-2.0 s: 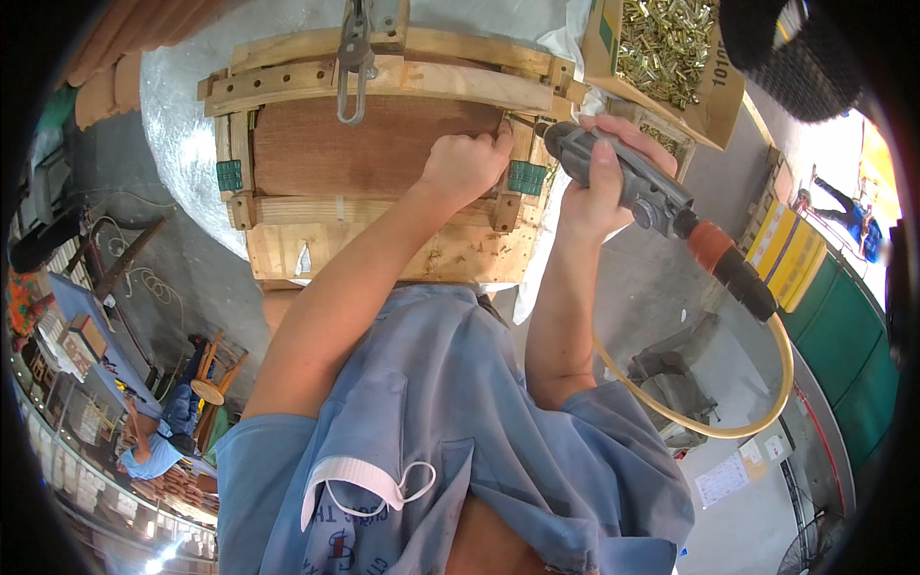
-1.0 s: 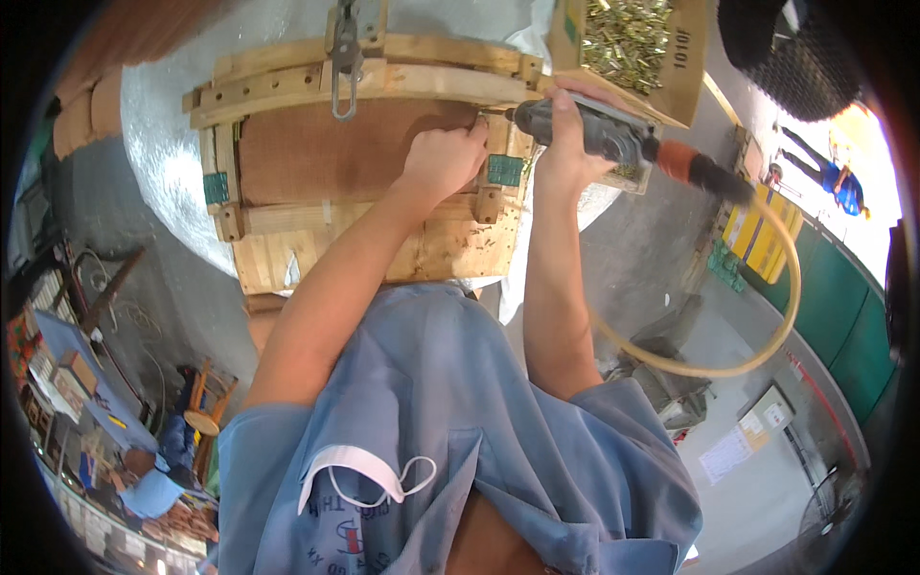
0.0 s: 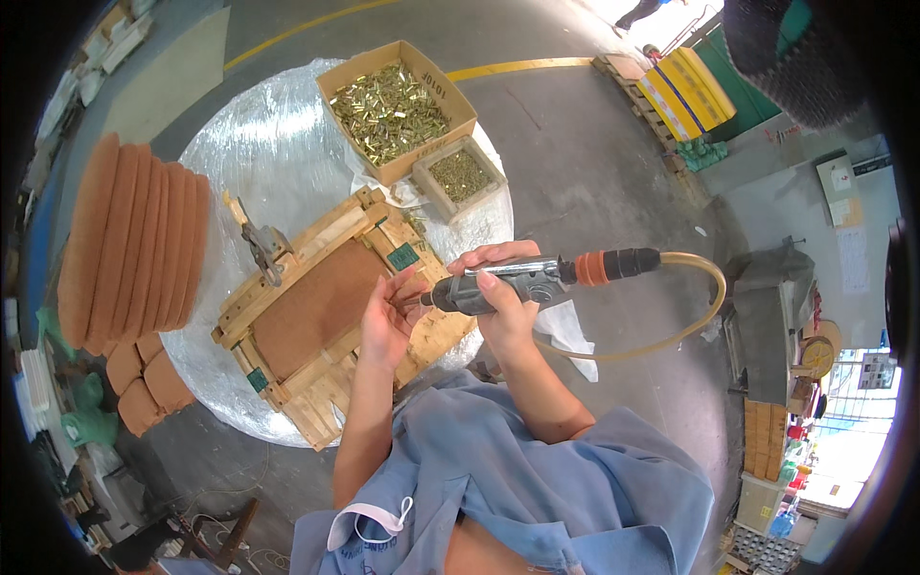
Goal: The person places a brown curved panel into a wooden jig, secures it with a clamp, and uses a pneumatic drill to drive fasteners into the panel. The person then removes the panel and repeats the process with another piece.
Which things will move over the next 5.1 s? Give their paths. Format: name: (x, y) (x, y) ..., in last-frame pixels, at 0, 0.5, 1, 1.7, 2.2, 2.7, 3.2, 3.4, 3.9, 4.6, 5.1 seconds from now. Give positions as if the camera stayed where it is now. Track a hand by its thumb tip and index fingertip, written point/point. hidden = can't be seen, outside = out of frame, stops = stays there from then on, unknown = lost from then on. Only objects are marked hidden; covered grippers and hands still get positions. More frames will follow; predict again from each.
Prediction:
grey pneumatic drill with orange collar: (529, 280) (526, 282) (535, 277) (530, 276) (531, 274) (519, 275) (515, 255) (489, 223) (418, 203) (392, 191) (388, 196)
left hand: (379, 278)/(411, 270) (375, 288)/(408, 281) (367, 292)/(395, 290) (374, 293)/(385, 293) (375, 285)/(387, 292) (374, 284)/(387, 292) (391, 282)/(404, 285) (396, 282)/(400, 285) (381, 264)/(372, 255) stops
right hand: (480, 277)/(493, 255) (481, 279)/(493, 259) (498, 267)/(511, 245) (497, 267)/(506, 245) (497, 265)/(507, 245) (481, 268)/(493, 249) (470, 247)/(484, 229) (443, 217)/(460, 200) (378, 209)/(388, 194) (356, 208)/(363, 194) (357, 211)/(364, 202)

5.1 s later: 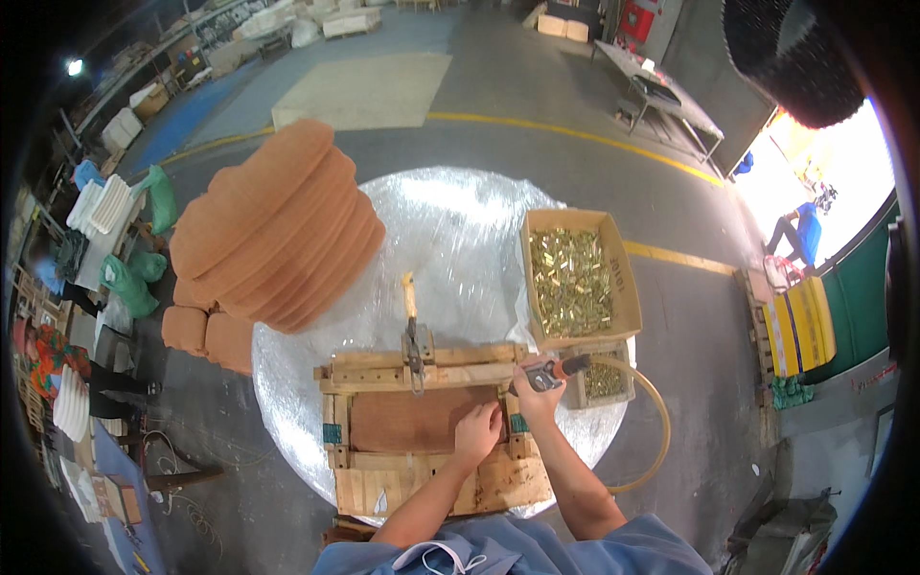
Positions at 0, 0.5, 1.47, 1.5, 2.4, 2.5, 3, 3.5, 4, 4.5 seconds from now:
grey pneumatic drill with orange collar: (548, 374) (544, 376) (435, 531) (432, 531) (417, 531) (400, 546) (414, 544) (424, 529) (421, 534) (412, 538)
left hand: (499, 415)/(496, 404) (480, 438)/(487, 431) (365, 461)/(384, 462) (362, 461)/(380, 463) (341, 446)/(361, 453) (334, 446)/(356, 454) (348, 462)/(357, 469) (358, 454)/(367, 459) (356, 450)/(359, 461) (348, 453)/(353, 461)
right hand: (515, 370)/(526, 366) (514, 374)/(526, 365) (408, 511)/(429, 501) (405, 512)/(427, 502) (392, 509)/(413, 498) (375, 520)/(397, 510) (392, 522)/(418, 512) (410, 511)/(429, 501) (401, 513)/(419, 504) (386, 515)/(408, 510)

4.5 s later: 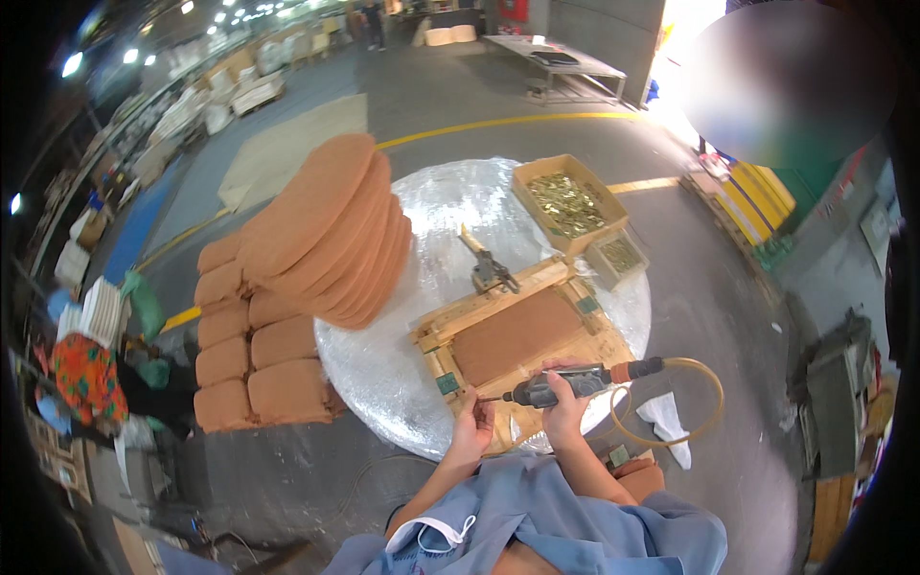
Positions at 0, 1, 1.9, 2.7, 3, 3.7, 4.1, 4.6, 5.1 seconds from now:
grey pneumatic drill with orange collar: (578, 382) (574, 384) (588, 383) (587, 368) (584, 367) (584, 360) (579, 347) (545, 314) (489, 310)
left hand: (469, 389)/(476, 395) (466, 397)/(472, 399) (474, 396)/(483, 395) (477, 390)/(484, 395) (476, 391)/(481, 393) (481, 383)/(487, 392) (476, 378)/(484, 384) (456, 374)/(455, 360) (463, 377)/(460, 363)
right hand: (550, 376)/(562, 362) (550, 375)/(561, 363) (568, 370)/(576, 362) (567, 357)/(575, 348) (563, 356)/(573, 347) (558, 352)/(569, 342) (554, 341)/(562, 333) (511, 311)/(526, 297) (457, 313)/(463, 301)

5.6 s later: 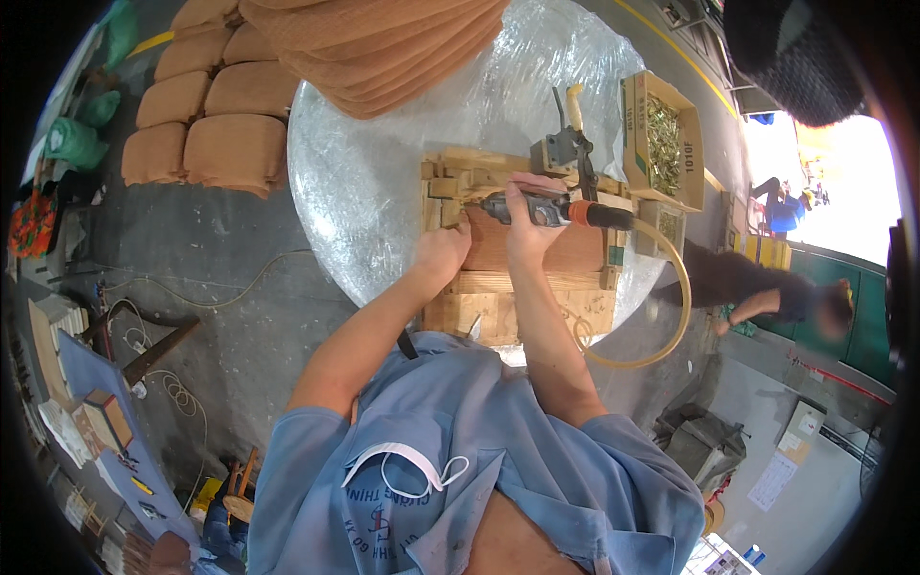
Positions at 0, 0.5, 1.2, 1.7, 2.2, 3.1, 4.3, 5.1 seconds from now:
grey pneumatic drill with orange collar: (546, 210) (521, 201) (611, 308) (619, 332) (622, 329) (602, 258) (548, 208) (548, 211)
left hand: (456, 241)/(459, 216) (455, 245)/(457, 232) (446, 219)/(480, 224) (448, 237)/(470, 241) (452, 246)/(459, 252) (448, 221)/(447, 220) (464, 225)/(423, 199) (466, 225)/(423, 199)
right hand: (508, 187)/(526, 178) (479, 187)/(495, 178) (569, 284)/(596, 267) (588, 309)/(612, 287) (595, 307)/(618, 285) (571, 229)/(590, 219) (496, 189)/(515, 183) (494, 188)/(521, 178)

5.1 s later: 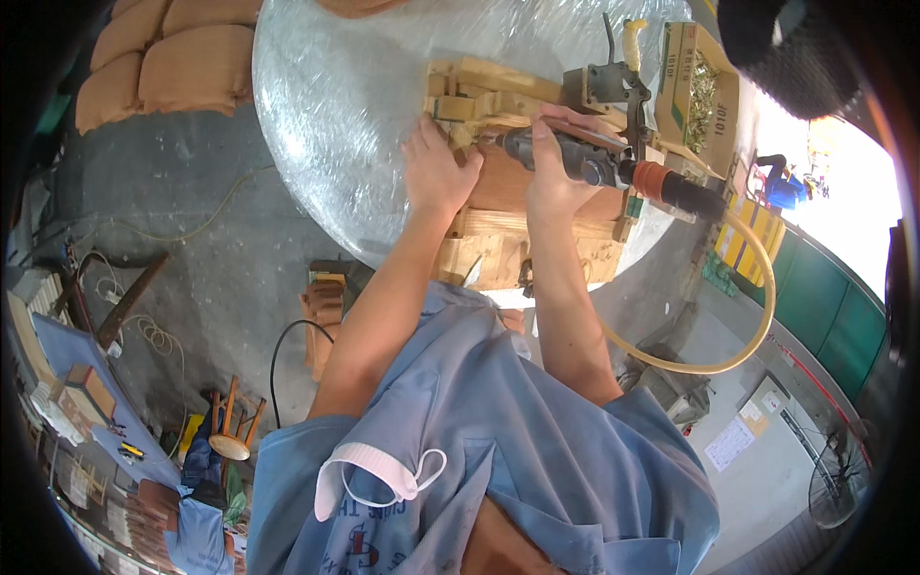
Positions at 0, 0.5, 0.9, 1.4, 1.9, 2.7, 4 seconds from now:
grey pneumatic drill with orange collar: (598, 165) (598, 162) (593, 162) (597, 138) (665, 319) (623, 283) hidden
left hand: (474, 152)/(423, 116) (470, 151)/(421, 114) (472, 152)/(422, 115) (470, 150)/(421, 115) (462, 144)/(416, 108) (421, 176)/(384, 156) (396, 226)/(365, 246)
right hand: (532, 123)/(569, 115) (535, 121)/(573, 116) (527, 121)/(559, 111) (531, 108)/(551, 101) (662, 286)/(673, 283) (635, 294)/(627, 272) (646, 190)/(632, 178)

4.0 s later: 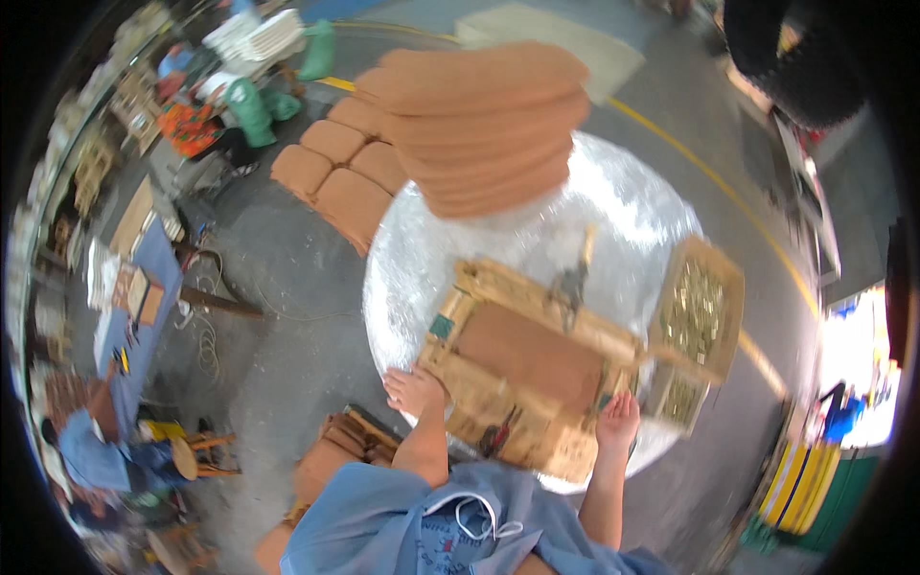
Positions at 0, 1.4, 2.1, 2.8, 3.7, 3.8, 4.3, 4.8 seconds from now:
left hand: (414, 365)/(388, 368) (409, 365)/(385, 368) (419, 365)/(393, 366) (414, 350)/(382, 354) (402, 343)/(398, 346) (397, 347)/(389, 350) (411, 375)/(397, 354) (486, 394)/(502, 377)
right hand: (636, 399)/(627, 390) (556, 357)/(543, 366) (483, 439)/(480, 440) (465, 477)/(466, 476) (487, 514)/(481, 512) (489, 513)/(483, 512) (535, 455)/(537, 451) (481, 441)/(509, 442)

